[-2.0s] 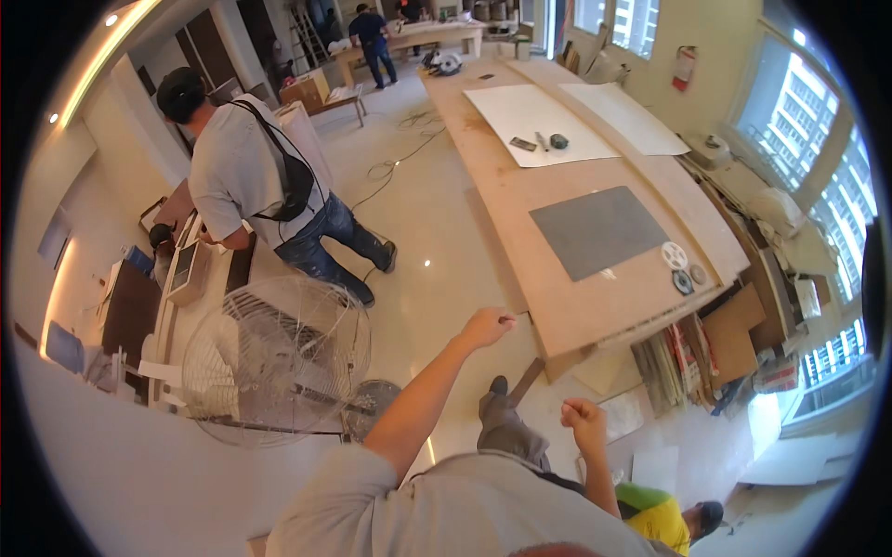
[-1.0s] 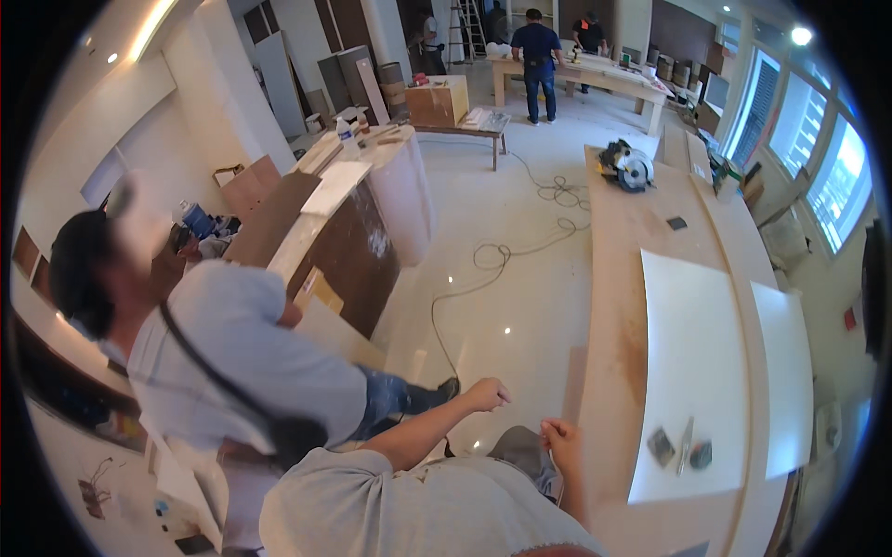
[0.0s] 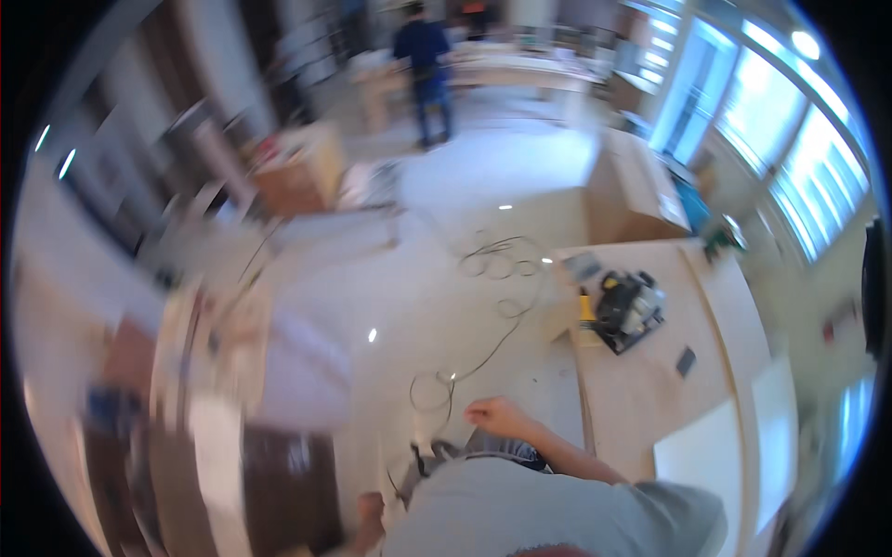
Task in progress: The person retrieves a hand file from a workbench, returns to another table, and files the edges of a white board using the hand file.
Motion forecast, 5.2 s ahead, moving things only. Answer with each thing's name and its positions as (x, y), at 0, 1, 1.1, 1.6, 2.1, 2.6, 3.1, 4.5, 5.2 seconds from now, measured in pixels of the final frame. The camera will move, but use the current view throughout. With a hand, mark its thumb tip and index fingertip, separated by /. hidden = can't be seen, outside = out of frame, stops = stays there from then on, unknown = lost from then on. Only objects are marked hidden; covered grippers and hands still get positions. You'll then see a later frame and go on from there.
hand file with yellow-black handle: hidden (243, 240) (243, 240) (231, 273) (235, 246) (139, 284) (148, 332) (154, 457) (114, 426)
left hand: (380, 490)/(381, 490) (385, 408)/(374, 405) (376, 395)/(371, 399) (351, 383)/(361, 384) (450, 339)/(451, 343) (420, 352)/(420, 355) (478, 357)/(480, 366) (433, 516)/(432, 514) (426, 498)/(424, 495)
right hand: (475, 407)/(472, 403) (376, 208)/(381, 209) (358, 211)/(362, 212) (265, 278)/(258, 274) (265, 265)/(271, 262) (193, 272)/(193, 286) (164, 345)/(175, 360) (164, 463)/(171, 467) (132, 445)/(137, 443)

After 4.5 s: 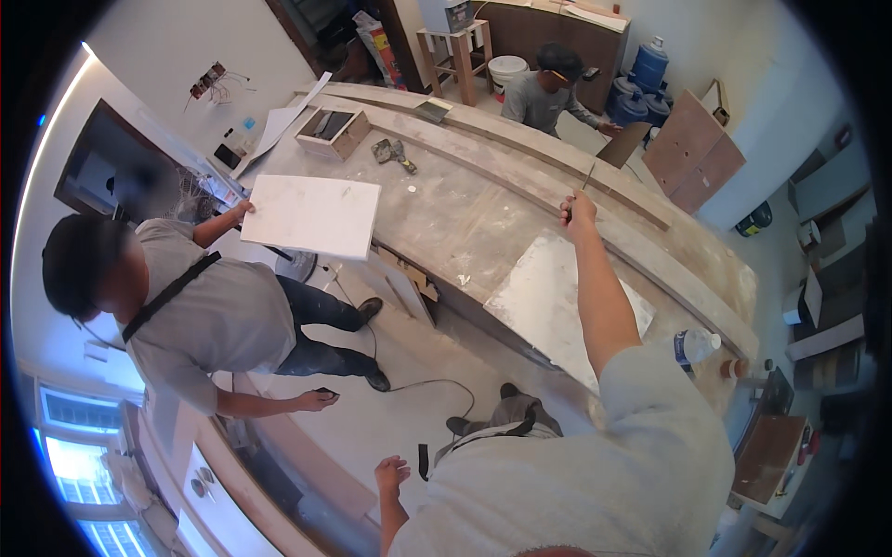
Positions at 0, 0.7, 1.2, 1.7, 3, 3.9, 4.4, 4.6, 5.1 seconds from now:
hand file with yellow-black handle: (584, 184) (632, 131) (626, 112) (593, 99) (193, 350) (120, 266) (132, 227) (136, 217) (138, 203)
left hand: (395, 457)/(398, 453) (415, 461)/(418, 460) (420, 464)/(422, 461) (413, 433)/(414, 430) (225, 346)/(229, 340) (141, 276)/(144, 274) (149, 218)/(155, 215) (150, 209)/(155, 206) (147, 213)/(150, 212)
right hand: (574, 185)/(568, 193) (603, 143)/(604, 151) (599, 133)/(607, 140) (576, 147)/(584, 152) (236, 348)/(240, 352) (144, 285)/(146, 290) (151, 244)/(155, 248) (155, 232)/(159, 233) (154, 204)/(158, 202)

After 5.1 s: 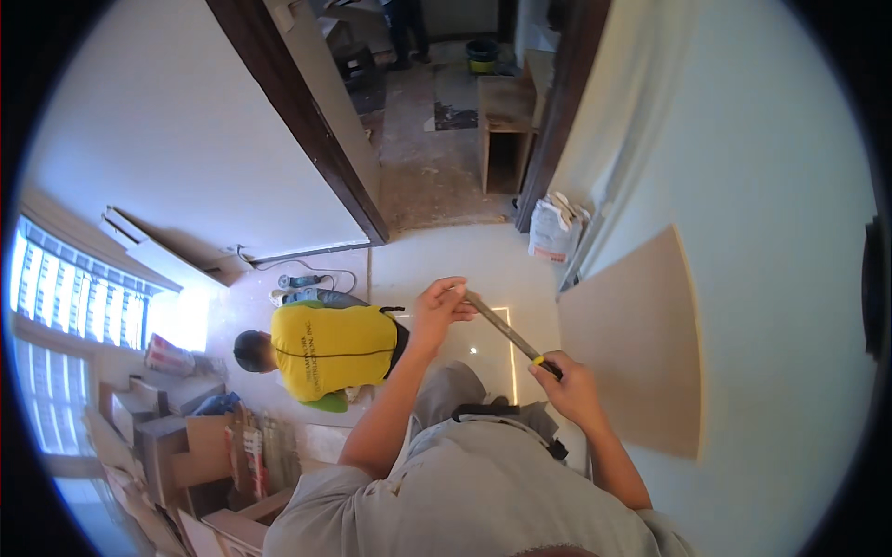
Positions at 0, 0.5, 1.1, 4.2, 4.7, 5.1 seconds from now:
hand file with yellow-black handle: (510, 333) (472, 155) (424, 60) hidden hidden hidden
left hand: (463, 286)/(468, 280) (445, 131)/(441, 129) (399, 63)/(396, 66) unknown
right hand: (536, 365)/(546, 361) (488, 168)/(496, 168) (441, 58)/(447, 59) (176, 49)/(177, 49) (174, 55)/(177, 54) unknown

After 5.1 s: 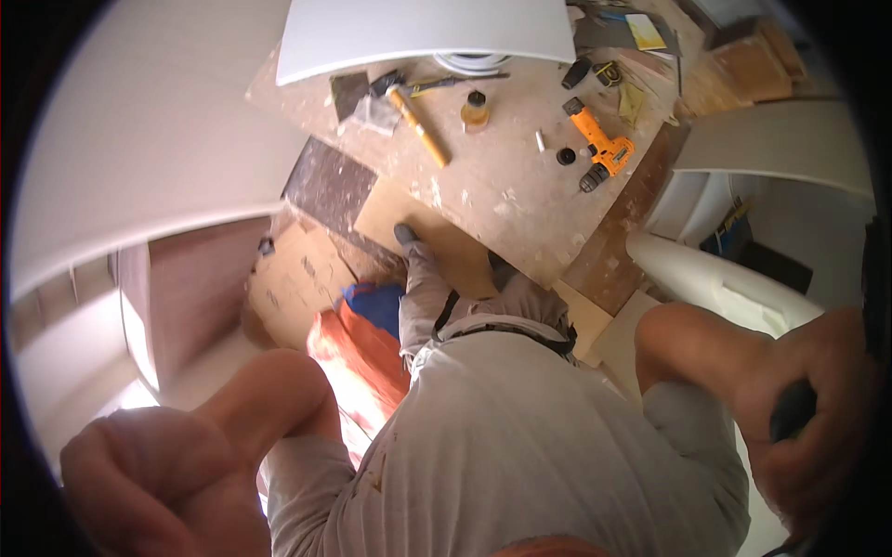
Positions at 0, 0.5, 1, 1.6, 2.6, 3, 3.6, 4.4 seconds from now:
hand file with yellow-black handle: hidden (630, 26) (591, 48) (551, 74) (395, 91) (382, 105) (459, 80) (431, 68)
white board: (425, 25) (425, 25) (425, 1) outside (397, 0) stops
left hand: outside (258, 85)/(254, 83) (288, 70)/(300, 77) (265, 28)/(274, 33) (384, 15)/(397, 7) outside outside (444, 28)/(460, 23)

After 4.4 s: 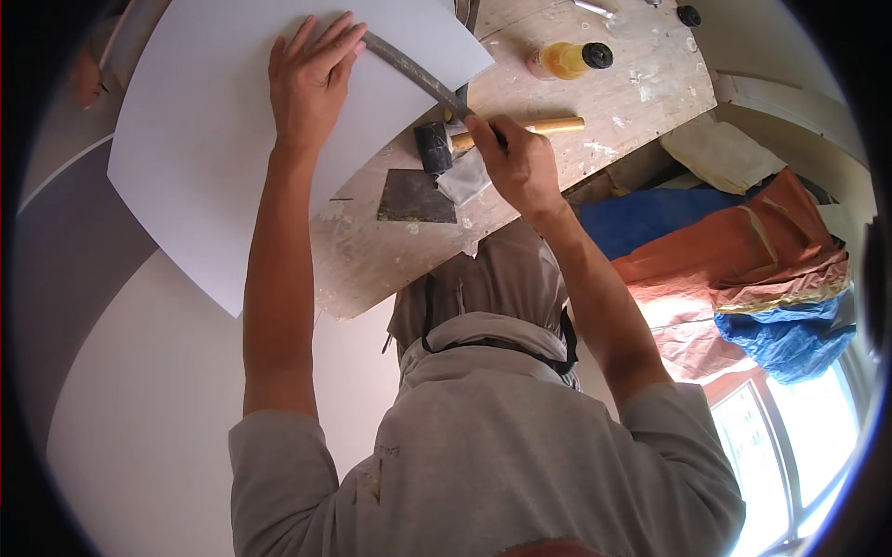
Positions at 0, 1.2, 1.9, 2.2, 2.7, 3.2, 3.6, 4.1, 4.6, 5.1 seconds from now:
hand file with yellow-black handle: (429, 84) (487, 137) (484, 122) (455, 57) (465, 67) (503, 131) (485, 84) (486, 59) (490, 80) (506, 128)
left hand: (359, 49)/(363, 22) (438, 106)/(432, 63) (431, 92)/(426, 48) (398, 37)/outside (413, 44)/outside (460, 104)/(453, 54) (442, 57)/(438, 11) (432, 30)/outside (456, 51)/(453, 7) (467, 97)/(462, 49)
right hand: (474, 123)/(491, 138) (522, 176)/(530, 185) (519, 161)/(528, 175) (494, 103)/(508, 121) (500, 107)/(512, 126) (537, 169)/(541, 178) (523, 127)/(530, 143) (522, 105)/(530, 118) (528, 127)/(532, 138) (540, 168)/(543, 181)

